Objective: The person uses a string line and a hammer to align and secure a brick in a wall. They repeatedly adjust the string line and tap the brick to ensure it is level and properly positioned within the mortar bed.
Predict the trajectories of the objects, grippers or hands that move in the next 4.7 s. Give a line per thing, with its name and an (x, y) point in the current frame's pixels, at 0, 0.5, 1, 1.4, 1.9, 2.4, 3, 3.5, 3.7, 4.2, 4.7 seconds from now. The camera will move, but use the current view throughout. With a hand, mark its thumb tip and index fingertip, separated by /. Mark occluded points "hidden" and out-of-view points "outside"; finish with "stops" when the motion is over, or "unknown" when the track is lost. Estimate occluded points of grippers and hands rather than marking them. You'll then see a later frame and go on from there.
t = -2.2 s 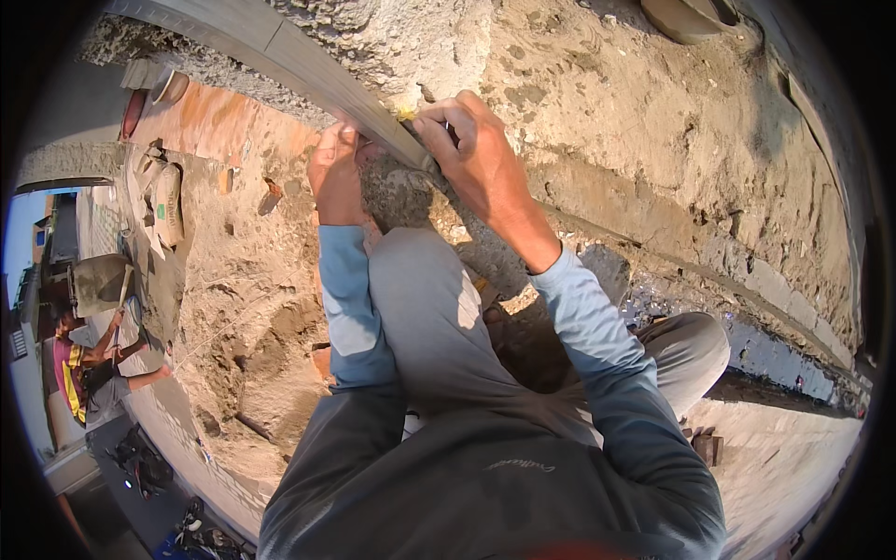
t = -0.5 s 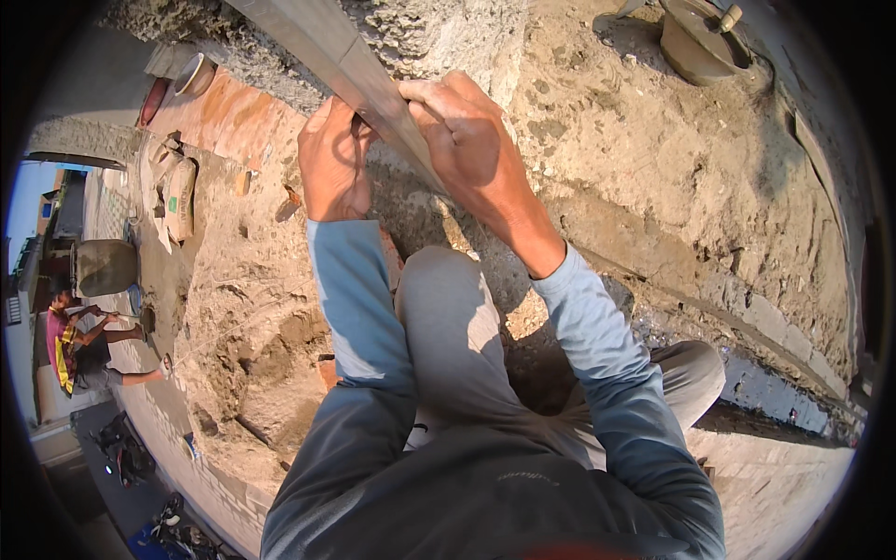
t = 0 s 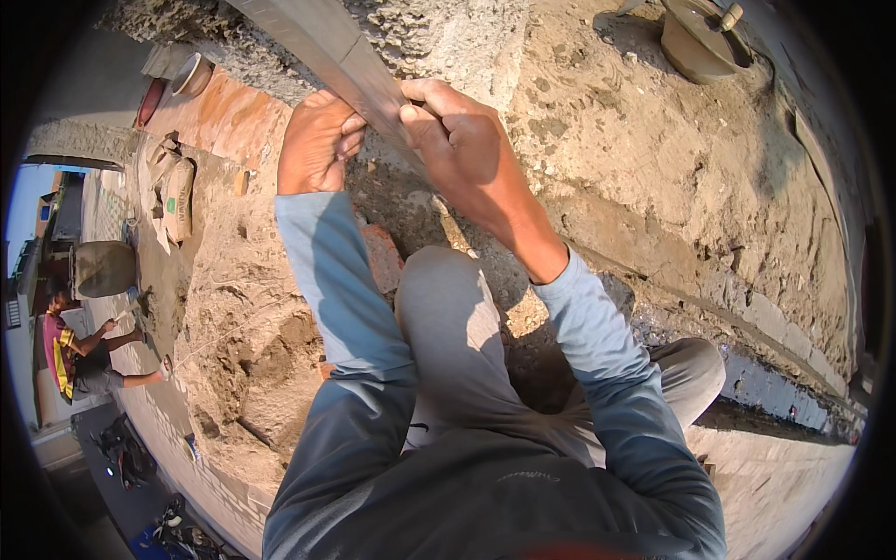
yellow string line: hidden (426, 125) (386, 140) (360, 152) (332, 165) (399, 190) (366, 180) (398, 214) (411, 217) (440, 193) (498, 224)
left hand: (359, 94)/(369, 92) (342, 105)/(350, 113) (386, 161)/(378, 174) (392, 155)/(372, 170) (325, 160)/(336, 157) (355, 176)/(354, 181) (300, 174)/(302, 181) (358, 234)/(364, 231) (396, 249)/(394, 239) (423, 243)/(444, 224) (473, 199)/(472, 188)
right hand: (418, 112)/(406, 99) (450, 143)/(447, 131) (452, 154)/(454, 152) (460, 169)/(454, 146) (470, 177)/(465, 168) (469, 177)/(462, 169) (463, 172)/(450, 170) (465, 191)/(460, 184) (442, 207)/(436, 209) (465, 207)/(461, 218) (499, 189)/(492, 195)

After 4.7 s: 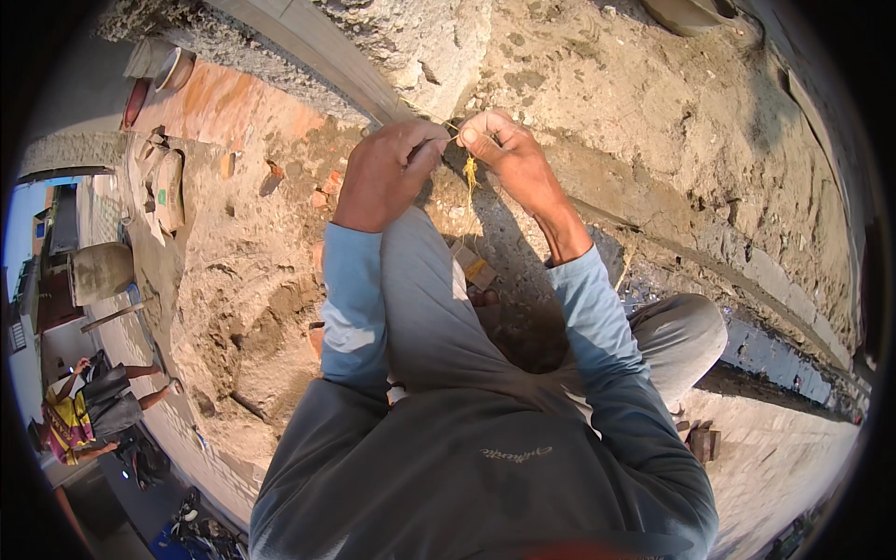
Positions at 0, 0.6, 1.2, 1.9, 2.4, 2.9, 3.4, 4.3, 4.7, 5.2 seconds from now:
yellow string line: (469, 168) (472, 171) (475, 204) (479, 165) (479, 185) (452, 134) (431, 127) hidden hidden hidden
left hand: (439, 143)/(438, 134) (446, 145)/(448, 138) (444, 131)/(447, 136) (448, 130)/(448, 136) (446, 131)/(447, 133) (428, 117)/(432, 120) (412, 111)/(410, 112) (441, 113)/(441, 116) (446, 121)/(448, 118) (451, 127)/(451, 127)
right hand: (468, 134)/(462, 142) (487, 125)/(478, 119) (467, 137)/(464, 125) (478, 132)/(471, 139) (465, 139)/(460, 130) (507, 135)/(501, 115) (469, 131)/(471, 127) (471, 137)/(477, 142) (473, 135)/(472, 139) (472, 125)/(471, 136)

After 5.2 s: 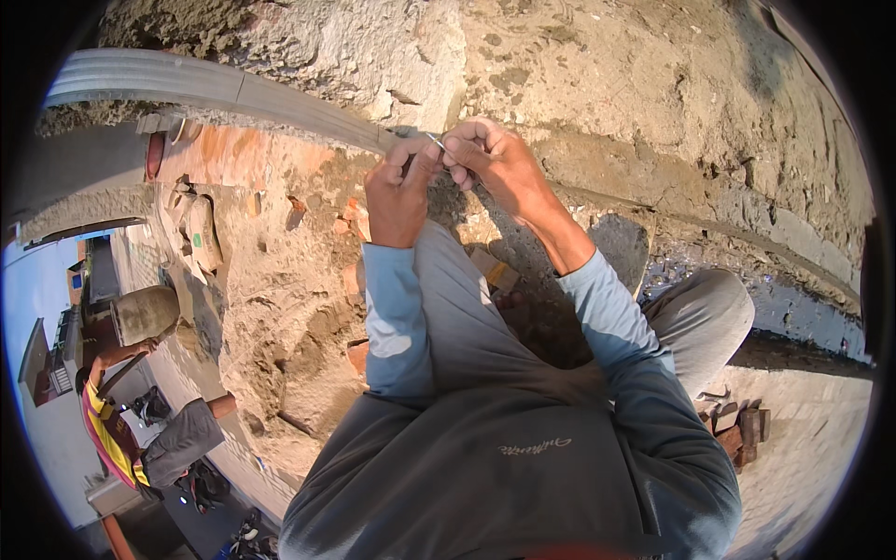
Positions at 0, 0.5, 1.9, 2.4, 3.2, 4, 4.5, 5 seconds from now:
yellow string line: hidden (436, 145) (436, 174) (384, 169) hidden (325, 150) (322, 141) (320, 133)
claw hammer: (715, 396) (715, 396) (715, 396) (715, 396) (715, 396) (797, 399) (833, 188) (585, 65)
left hand: (431, 147)/(434, 146) (410, 144)/(421, 148) (423, 147)/(428, 149) (369, 173)/(367, 150) (314, 125)/(308, 121) (324, 152)/(322, 154) (325, 141)/(322, 141) (321, 138)/(315, 137)
right hand: (448, 142)/(452, 151) (443, 145)/(444, 144) (441, 161)/(453, 176) (465, 147)/(462, 143) (714, 404)/(709, 406) (787, 389)/(783, 384) (830, 212)/(821, 224) (647, 178)/(628, 142)

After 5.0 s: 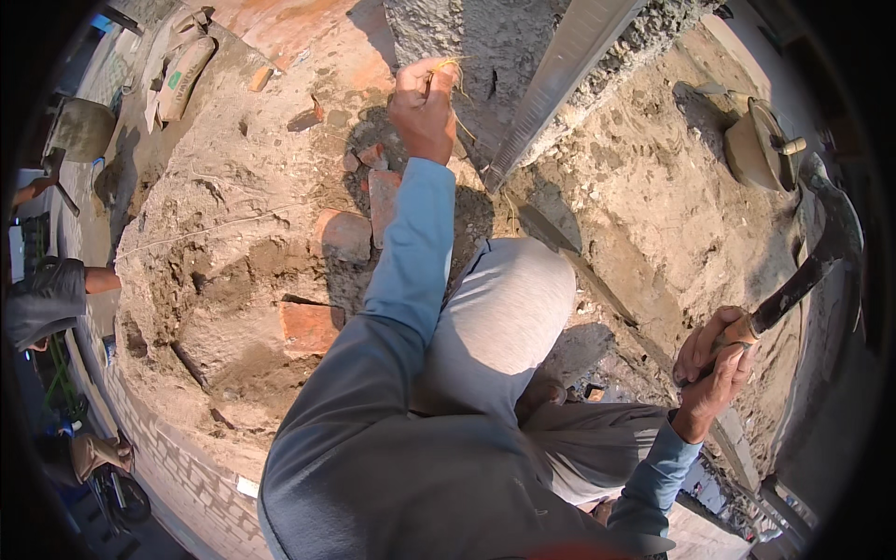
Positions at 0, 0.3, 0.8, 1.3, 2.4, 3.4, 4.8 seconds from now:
claw hammer: (787, 297) (737, 250) (704, 237) (598, 220) (482, 149) (462, 145) (433, 158)
left hand: (446, 71)/(438, 65) (449, 68)/(440, 58) (444, 67)/(442, 58) (445, 69)/(441, 61) (455, 68)/(448, 61) (461, 69)/(456, 65) (467, 67)/(461, 60)
right hand: (741, 349)/(725, 309) (687, 320)/(694, 295) (665, 311)/(672, 295) (617, 301)/(618, 266) (538, 216)/(524, 165) (534, 208)/(501, 153) (545, 214)/(491, 150)

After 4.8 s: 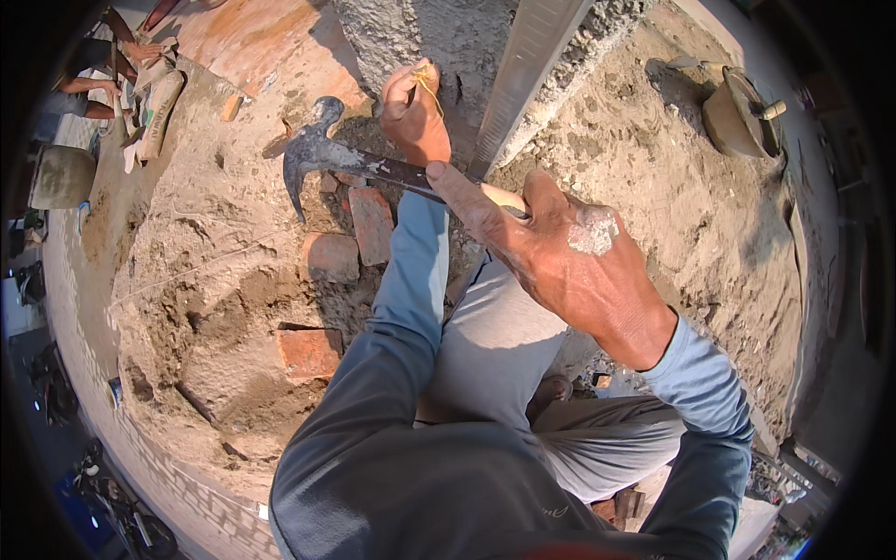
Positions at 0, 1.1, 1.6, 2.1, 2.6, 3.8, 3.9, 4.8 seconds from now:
yellow string line: (424, 81) (391, 73) (391, 73) (464, 195) (556, 205) (467, 248) (466, 250) (584, 286)
claw hammer: (403, 175) (583, 233) (638, 194) (640, 204) stops
left hand: (430, 75)/(424, 68) (443, 166)/(441, 165) (440, 124)/(442, 116) (441, 135)/(444, 115) (437, 117)/(441, 108) (464, 197)/(460, 195) (464, 197)/(459, 197) (542, 232)/(541, 239)
right hand: (523, 219)/(459, 162) (558, 246)/(553, 261) (644, 210)/(652, 198) (453, 217)/(453, 218) (604, 237)/(574, 234) (463, 282)/(460, 287) (464, 278)/(456, 281) (589, 339)/(578, 335)

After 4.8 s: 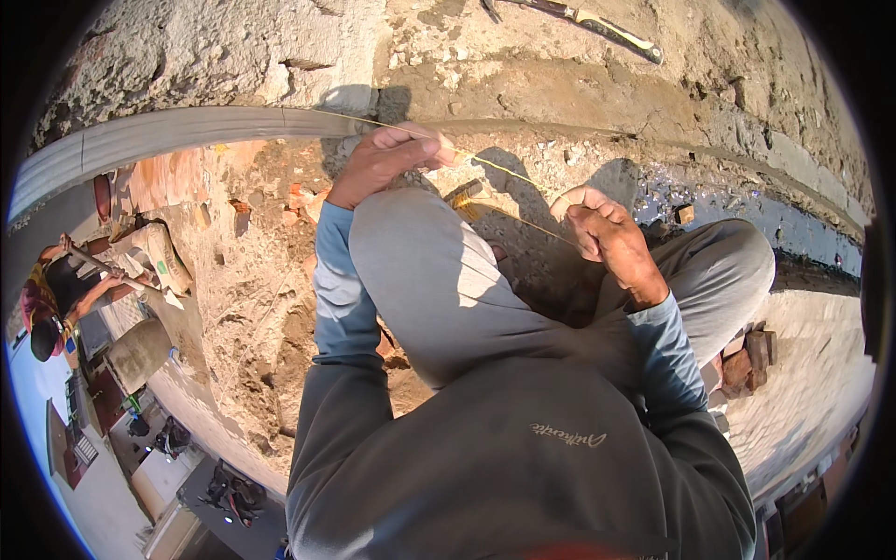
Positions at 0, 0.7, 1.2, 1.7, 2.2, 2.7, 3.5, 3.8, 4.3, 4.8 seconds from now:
yellow string line: (497, 167) (568, 153) (561, 141) (567, 142) (572, 139) (582, 138) (455, 112) (449, 129) (399, 157) (368, 163)
left hand: (428, 139)/(442, 142) (523, 130)/(517, 113) (479, 124)/(480, 121) (480, 117)/(476, 119) (480, 120)/(483, 111) (333, 90)/(364, 65) (221, 141)/(227, 140) (226, 127)/(225, 126) (226, 122)/(228, 124) (232, 121)/(229, 125)
right hand: (574, 209)/(556, 212) (638, 181)/(615, 188) (641, 170)/(628, 179) (652, 172)/(636, 181) (663, 170)/(647, 178) (675, 166)/(660, 173) (678, 161)/(668, 170) (659, 164)/(653, 174) (605, 174)/(603, 187) (573, 171)/(578, 183)

